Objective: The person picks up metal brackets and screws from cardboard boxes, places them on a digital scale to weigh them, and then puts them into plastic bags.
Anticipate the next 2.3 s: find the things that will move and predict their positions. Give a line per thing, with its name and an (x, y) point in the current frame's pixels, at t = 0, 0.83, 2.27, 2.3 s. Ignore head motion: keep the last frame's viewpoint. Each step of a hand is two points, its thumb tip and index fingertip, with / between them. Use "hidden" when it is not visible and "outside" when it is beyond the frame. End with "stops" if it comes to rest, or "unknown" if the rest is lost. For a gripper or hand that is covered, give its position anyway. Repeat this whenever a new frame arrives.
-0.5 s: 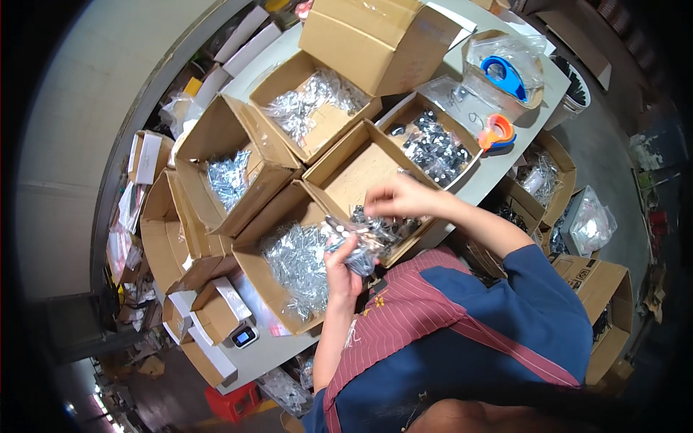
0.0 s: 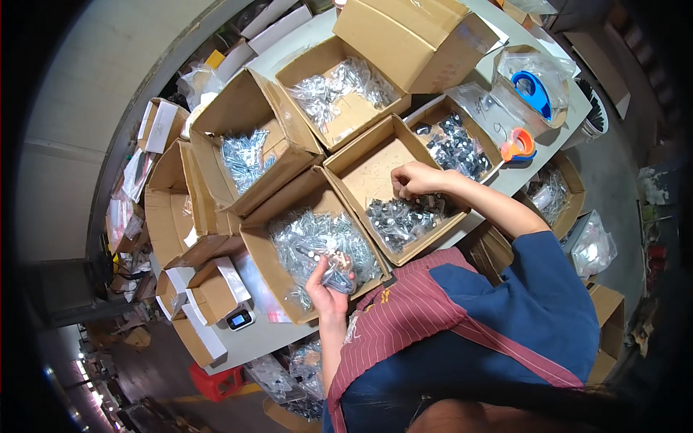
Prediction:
bunch of small clear hardware bags: (332, 271) (346, 265) (280, 334) (276, 334)
small bag of dark metal brackets: (409, 201) (404, 205) (271, 319) (267, 318)
left hand: (320, 257)/(327, 251) (333, 252)/(340, 244) (273, 330)/(259, 321) (268, 330)/(255, 321)
right hand: (403, 199)/(400, 194) (411, 204)/(399, 201) (289, 238)/(291, 229) (290, 237)/(290, 232)

